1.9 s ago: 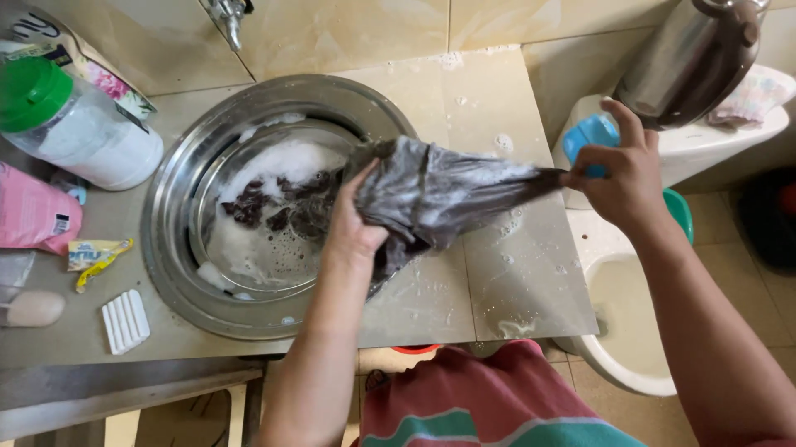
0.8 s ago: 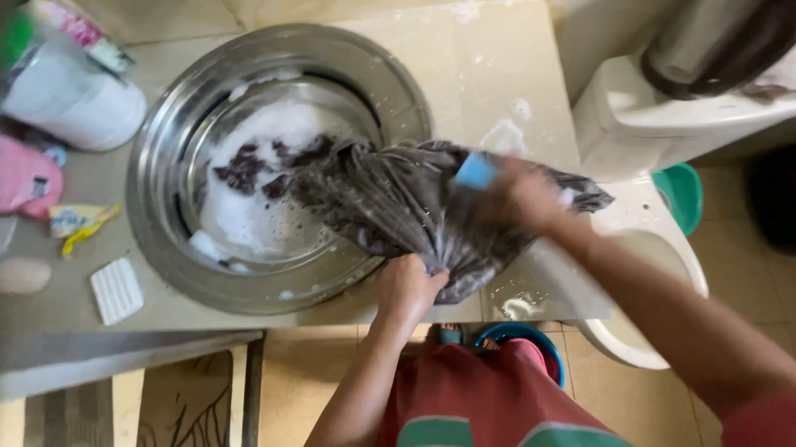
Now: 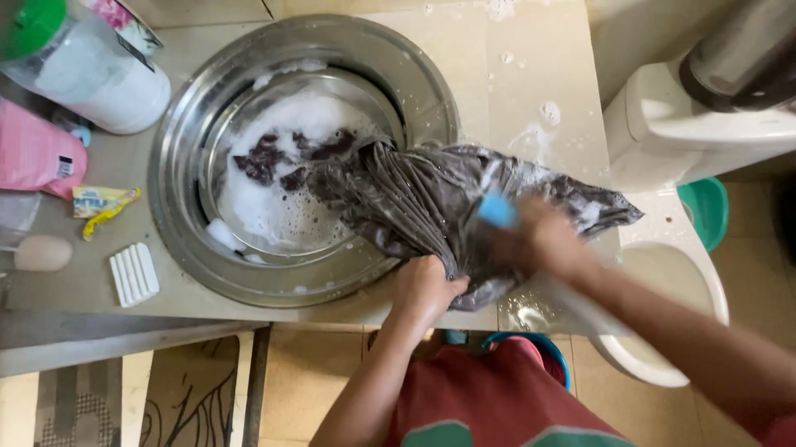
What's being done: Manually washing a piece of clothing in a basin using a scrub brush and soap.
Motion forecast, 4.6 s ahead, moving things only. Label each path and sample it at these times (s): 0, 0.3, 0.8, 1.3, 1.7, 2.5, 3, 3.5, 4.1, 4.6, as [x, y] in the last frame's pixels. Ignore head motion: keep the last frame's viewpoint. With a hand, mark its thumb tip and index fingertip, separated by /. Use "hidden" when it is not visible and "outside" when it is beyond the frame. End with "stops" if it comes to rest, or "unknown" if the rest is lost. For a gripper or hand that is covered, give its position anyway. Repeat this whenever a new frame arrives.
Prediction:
grey garment: [448, 211] [452, 202] [359, 144] [343, 13] [503, 179] [489, 161] [491, 155] [505, 165] [503, 174] [508, 174]
blue scrub brush: [498, 211] [535, 105] [592, 118] [649, 131] [694, 142] [479, 194] [501, 174] [617, 68] [648, 149] [447, 217]
left hand: [465, 282]/[442, 276] [428, 233]/[427, 234] [301, 127]/[323, 92] outside [436, 250]/[426, 250] [399, 250]/[393, 249] [403, 245]/[400, 247] [428, 214]/[423, 227] [388, 201]/[420, 173] [429, 237]/[411, 229]
right hand: [497, 240]/[489, 216] [517, 122]/[517, 88] [391, 135]/[356, 90] outside [665, 172]/[668, 144] [480, 233]/[467, 212] [493, 208]/[487, 183] [586, 92]/[593, 62] [634, 183]/[621, 179] [458, 239]/[452, 213]

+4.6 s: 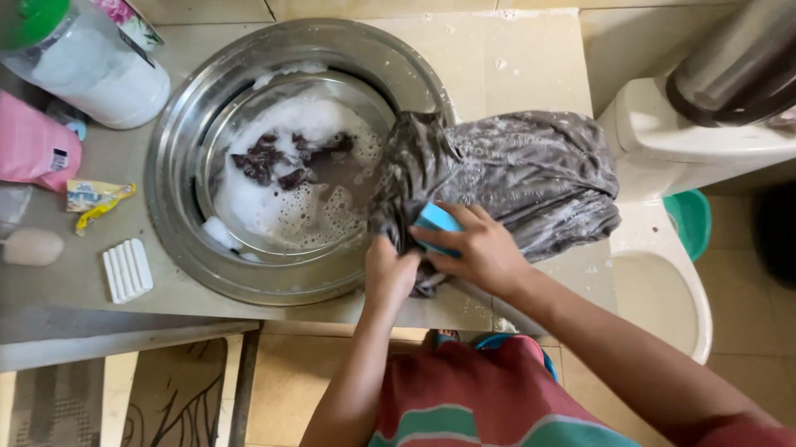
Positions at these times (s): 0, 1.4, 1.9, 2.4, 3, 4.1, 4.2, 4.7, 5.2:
grey garment: [498, 186] [482, 202] [473, 197] [486, 192] [499, 197] [506, 197] [505, 194] [485, 212] [502, 186]
blue scrub brush: [437, 228] [468, 121] [484, 68] [552, 28] [417, 241] [429, 234] [453, 229] [480, 150] [422, 184]
left hand: [418, 248]/[402, 239] [415, 258]/[392, 252] [419, 250]/[395, 230] [370, 224]/[391, 213] [395, 262]/[391, 276] [399, 264]/[394, 279] [399, 263]/[393, 280] [433, 276]/[415, 286] [426, 278]/[414, 285]
right hand: [447, 250]/[441, 224] [468, 170]/[460, 142] [462, 100]/[458, 85] [509, 74]/[518, 60] [424, 265]/[424, 247] [447, 252]/[434, 232] [466, 248]/[460, 231] [465, 185]/[459, 168] [416, 219]/[406, 200]

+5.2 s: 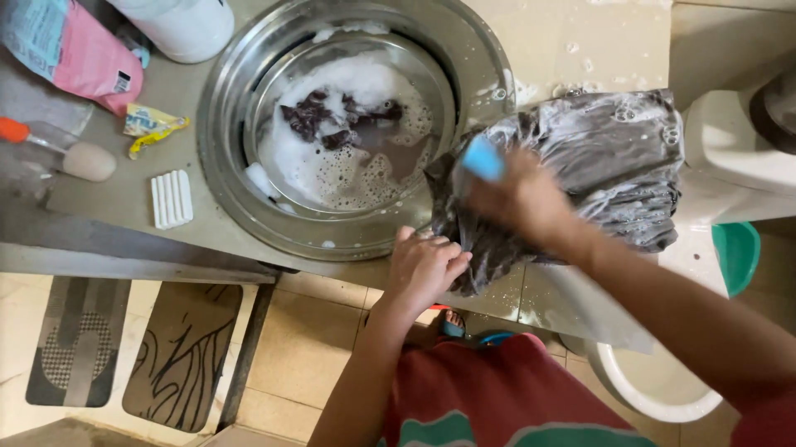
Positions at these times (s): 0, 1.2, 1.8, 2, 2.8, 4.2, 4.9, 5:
grey garment: [566, 174] [561, 186] [542, 206] [537, 197] [538, 206] [303, 14] [371, 151] [367, 153]
blue scrub brush: [483, 159] outside [548, 149] [561, 131] [582, 102] [391, 2] [404, 96] [405, 102]
left hand: [469, 255]/[454, 261] [468, 188]/[480, 179] [467, 249]/[449, 248] [466, 247]/[448, 243] [462, 256]/[451, 245] unknown
right hand: [470, 194]/[464, 173] [653, 65]/[662, 42] [525, 180]/[536, 153] [537, 171]/[541, 147] [549, 130]/[557, 110] [393, 21]/[413, 12] [405, 130]/[421, 118] [394, 145]/[411, 133]

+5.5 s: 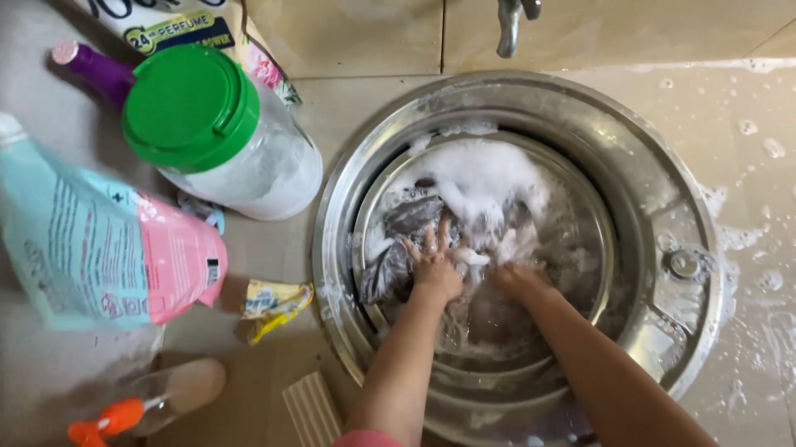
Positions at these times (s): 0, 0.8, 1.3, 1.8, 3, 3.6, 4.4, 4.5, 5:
grey garment: [442, 248] [586, 132] [581, 187] [521, 224] [534, 248] [614, 256] outside outside outside
blue scrub brush: [552, 250] [540, 291] stops
left hand: [460, 274]/[464, 229] [498, 234]/[443, 189] [572, 134]/[603, 138] [462, 228]/[489, 202] [606, 207]/[566, 191] [642, 212]/[601, 181] outside outside outside
right hand: [494, 262]/[486, 245] outside/[726, 66] [636, 202]/[561, 220] [586, 193]/[529, 180] [503, 316]/[504, 302] [665, 280]/[686, 262] outside outside outside

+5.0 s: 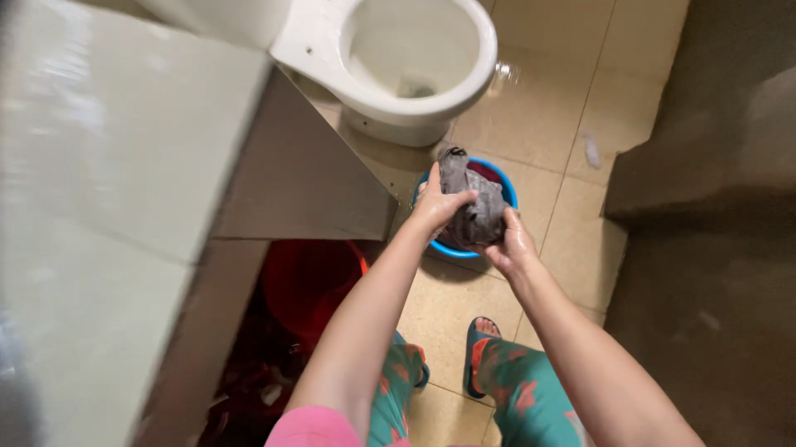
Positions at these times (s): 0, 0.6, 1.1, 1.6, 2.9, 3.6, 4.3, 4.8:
grey garment: [473, 209] [481, 169] hidden hidden hidden hidden hidden hidden
dark brown garment: outside outside outside outside [61, 435] outside outside outside
left hand: [475, 195]/[434, 161] [474, 180]/[467, 165] [450, 165]/[449, 160] [312, 185]/[325, 151] outside [89, 380]/[67, 388] outside outside
right hand: [507, 206]/[489, 199] [486, 200]/[500, 196] [504, 161]/[505, 156] [353, 200]/[353, 167] [204, 377]/[199, 368] outside outside outside

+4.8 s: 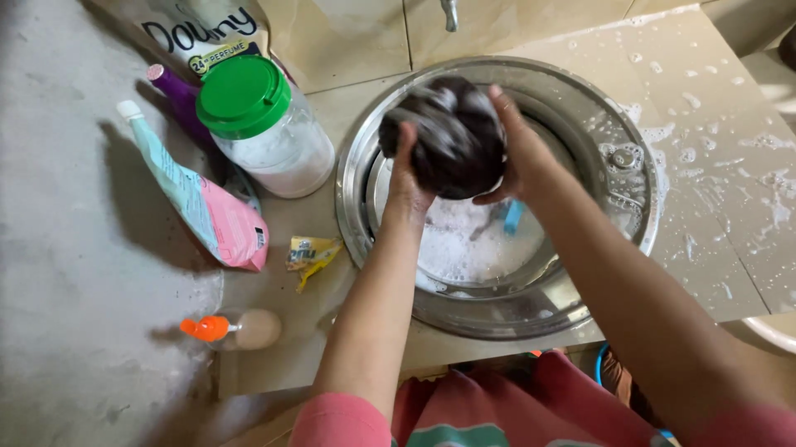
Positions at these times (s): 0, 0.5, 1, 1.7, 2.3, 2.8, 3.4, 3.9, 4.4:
dark brown garment: [448, 137] [464, 146] [452, 115] outside outside outside outside outside outside
left hand: [407, 129]/[439, 113] [432, 124]/[449, 133] [429, 65]/[428, 75] [708, 37]/[707, 15] outside outside outside outside outside
right hand: [491, 91]/[458, 115] [473, 139]/[488, 134] [477, 223]/[479, 207] outside outside outside outside outside outside

